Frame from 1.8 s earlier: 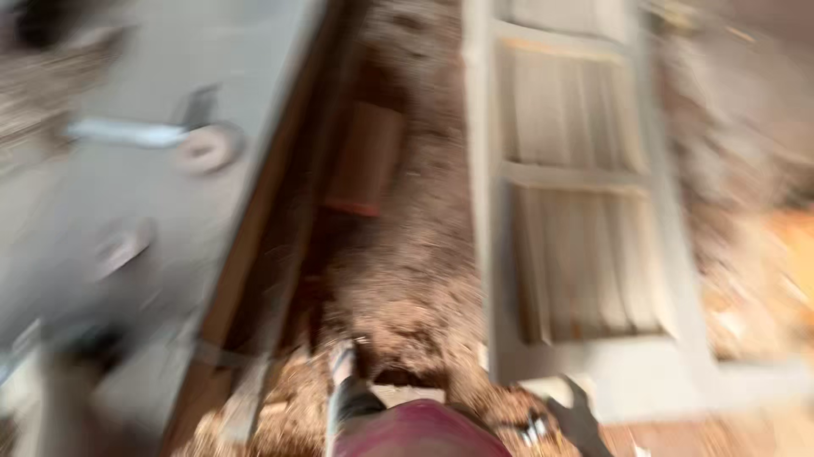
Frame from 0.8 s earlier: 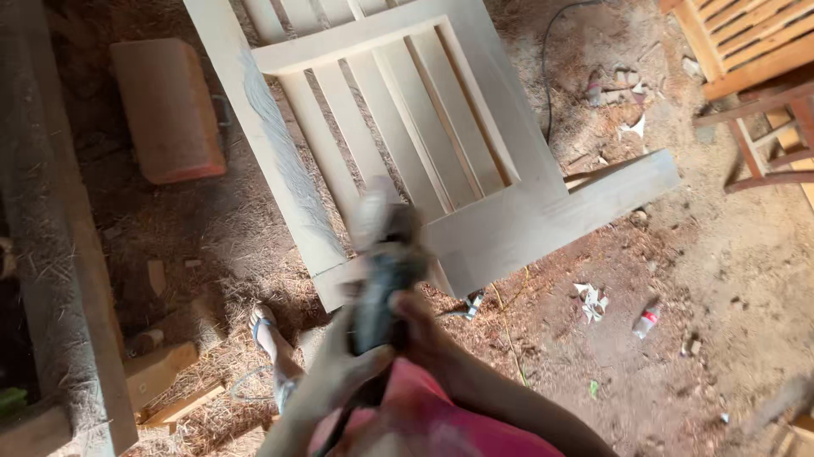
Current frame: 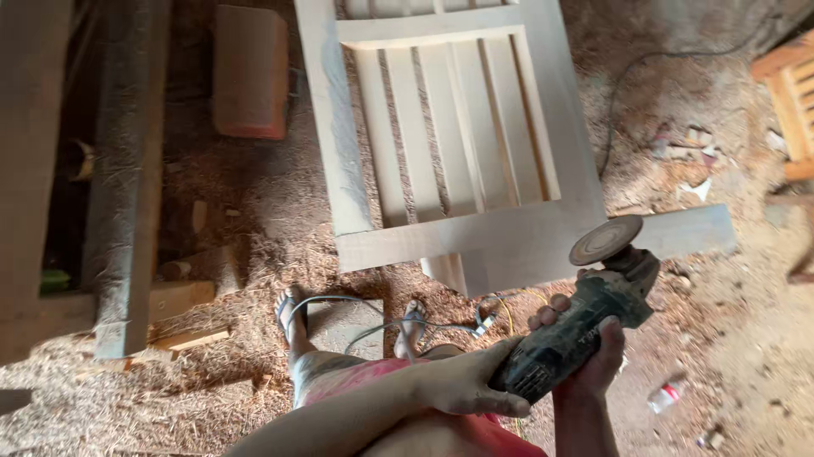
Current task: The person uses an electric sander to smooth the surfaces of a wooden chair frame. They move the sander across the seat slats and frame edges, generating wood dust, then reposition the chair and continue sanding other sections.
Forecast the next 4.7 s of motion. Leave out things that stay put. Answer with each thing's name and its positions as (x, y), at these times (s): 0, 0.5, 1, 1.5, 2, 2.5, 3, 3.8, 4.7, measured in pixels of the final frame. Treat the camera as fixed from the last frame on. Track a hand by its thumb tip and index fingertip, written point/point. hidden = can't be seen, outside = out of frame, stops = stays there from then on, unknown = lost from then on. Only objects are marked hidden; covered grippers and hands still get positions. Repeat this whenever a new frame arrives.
dark corded angle grinder with sanding disc: (579, 322) (518, 285) (379, 290) (376, 268) (362, 268) (368, 262) (373, 254) (433, 262) (372, 251)
left hand: (526, 409)/(524, 341) (473, 374)/(489, 321) (389, 293)/(394, 289) (386, 280)/(392, 270) (380, 271)/(385, 266) (376, 267)/(383, 261) (380, 264)/(387, 264) (440, 268)/(441, 263) (379, 262)/(387, 264)
right hand: (614, 322)/(582, 276) (518, 279)/(511, 261) (373, 304)/(388, 270) (374, 281)/(384, 257) (370, 278)/(376, 242) (367, 271)/(378, 236) (361, 267)/(379, 237) (427, 272)/(438, 260) (362, 264)/(384, 230)

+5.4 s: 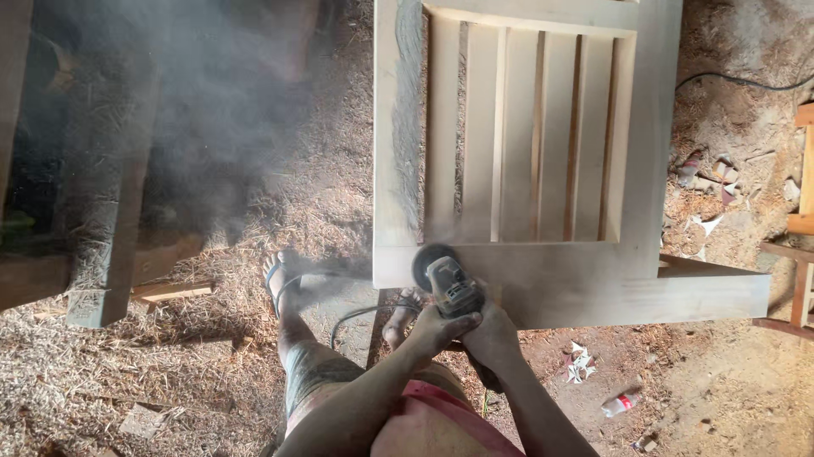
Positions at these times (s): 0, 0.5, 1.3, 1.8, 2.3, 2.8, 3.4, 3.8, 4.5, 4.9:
dark corded angle grinder with sanding disc: (459, 302) (493, 299) (458, 291) (494, 291) (531, 289) (585, 300) (493, 312) (430, 314) (471, 317) (509, 314)
left hand: (476, 319)/(475, 305) (508, 316)/(498, 306) (475, 304)/(469, 296) (512, 306)/(501, 297) (548, 304)/(536, 298) (602, 317)/(578, 315) (509, 330)/(494, 323) (441, 332)/(433, 322) (484, 337)/(475, 326) (527, 335)/(515, 323)
right hand: (453, 320)/(472, 281) (485, 302)/(498, 286) (451, 309)/(475, 268) (489, 309)/(517, 272) (524, 305)/(553, 271) (572, 312)/(588, 304) (479, 328)/(508, 297) (418, 337)/(447, 294) (464, 335)/(489, 295) (499, 336)/(529, 300)

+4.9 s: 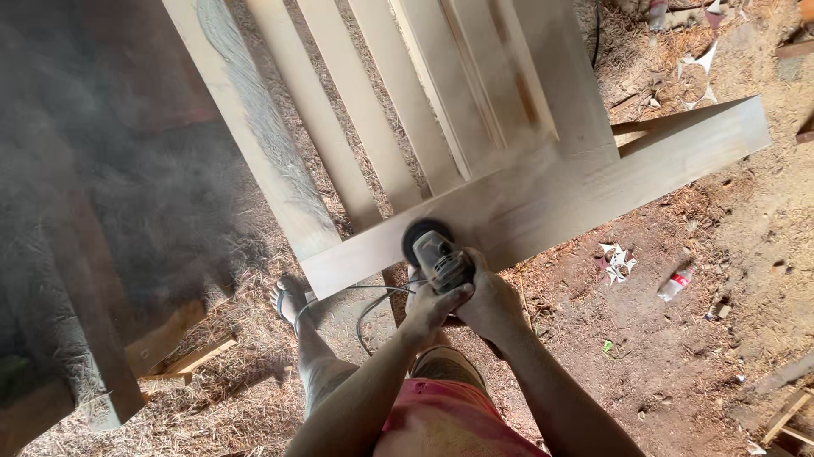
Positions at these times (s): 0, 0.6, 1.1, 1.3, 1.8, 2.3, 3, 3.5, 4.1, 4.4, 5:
dark corded angle grinder with sanding disc: (450, 273) (463, 272) (347, 310) (345, 311) (401, 277) (468, 255) (364, 285) (380, 276) (488, 234) (555, 229) (378, 298)
left hand: (468, 289)/(467, 277) (481, 285)/(474, 279) (364, 320)/(367, 305) (364, 319)/(370, 303) (419, 291)/(422, 282) (486, 270)/(486, 260) (379, 297)/(383, 287) (397, 291)/(402, 278) (506, 249)/(502, 246) (568, 242)/(553, 241) (391, 316)/(395, 303)
right hand: (446, 300)/(467, 249) (453, 287)/(469, 261) (342, 336)/(353, 283) (349, 329)/(356, 278) (404, 301)/(413, 249) (469, 276)/(485, 231) (357, 308)/(374, 266) (379, 299)/(386, 248) (489, 257)/(508, 212) (527, 239)/(549, 211) (373, 326)/(388, 279)

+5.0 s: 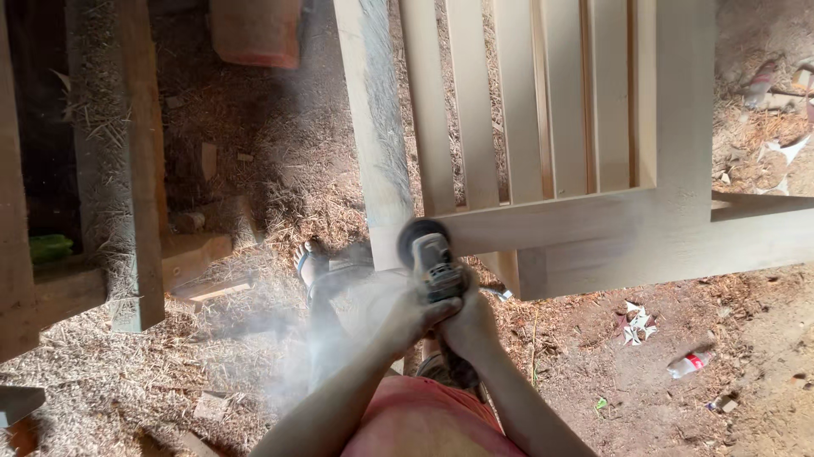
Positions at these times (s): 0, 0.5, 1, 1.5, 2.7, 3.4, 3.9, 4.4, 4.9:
dark corded angle grinder with sanding disc: (441, 284) (433, 302) (409, 295) (451, 290) (605, 278) (368, 314) (543, 266) (493, 202) (426, 184)
left hand: (455, 305)/(456, 294) (448, 322)/(439, 296) (427, 308)/(428, 293) (470, 307)/(462, 282) (623, 297)/(604, 292) (389, 325)/(394, 309) (395, 363)/(400, 341) (238, 238)/(246, 226) (132, 89)/(150, 97)
right hand: (430, 309)/(454, 269) (427, 324)/(446, 274) (409, 320)/(424, 264) (448, 312)/(466, 258) (588, 293)/(620, 270) (374, 332)/(388, 286) (519, 287)/(537, 251) (476, 214)/(497, 193) (388, 167)/(456, 165)

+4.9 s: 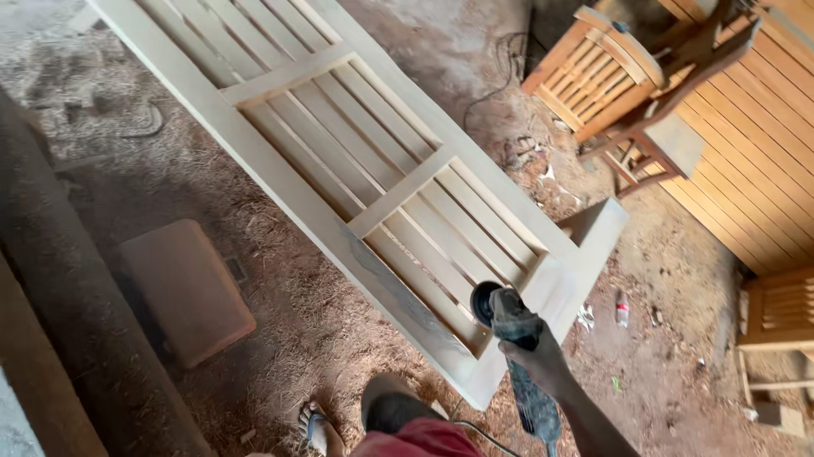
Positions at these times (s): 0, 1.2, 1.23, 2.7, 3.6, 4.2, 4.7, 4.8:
dark corded angle grinder with sanding disc: (520, 340) (374, 231) (374, 230) (385, 222) (398, 208) (440, 173) (456, 163) (451, 164)
left hand: (321, 424)/(315, 423) (388, 233)/(388, 241) (388, 232)/(388, 238) (398, 226)/(393, 231) (410, 212)/(406, 219) (451, 175)/(444, 188) (466, 165)/(458, 181) (463, 167)/(456, 183)
right hand: (503, 347)/(518, 322) (380, 236)/(379, 208) (379, 235)/(379, 208) (383, 228)/(387, 205) (404, 214)/(403, 189) (440, 176)/(448, 161) (457, 168)/(463, 158) (455, 171)/(462, 159)

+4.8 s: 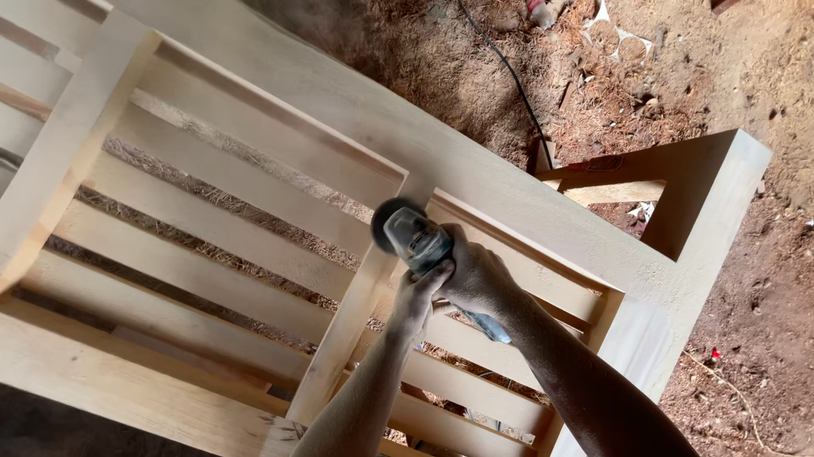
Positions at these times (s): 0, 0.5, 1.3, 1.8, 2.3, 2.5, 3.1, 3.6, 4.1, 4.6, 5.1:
dark corded angle grinder with sanding disc: (429, 251) (428, 251) (361, 371) (395, 309) (450, 225) (436, 255) (413, 274) (345, 435) outside outside outside
left hand: (451, 267)/(447, 261) (450, 264)/(446, 258) (385, 371)/(384, 346) (416, 331)/(411, 302) (466, 242)/(463, 238) (458, 271)/(453, 262) (432, 295)/(431, 284) (364, 447)/(368, 417) outside outside outside
right hand: (438, 279)/(446, 235) (436, 286)/(442, 236) (386, 399)/(375, 344) (403, 347)/(408, 294) (454, 264)/(463, 214) (439, 284)/(450, 234) (416, 311)/(424, 262) outside/(353, 400) outside outside outside

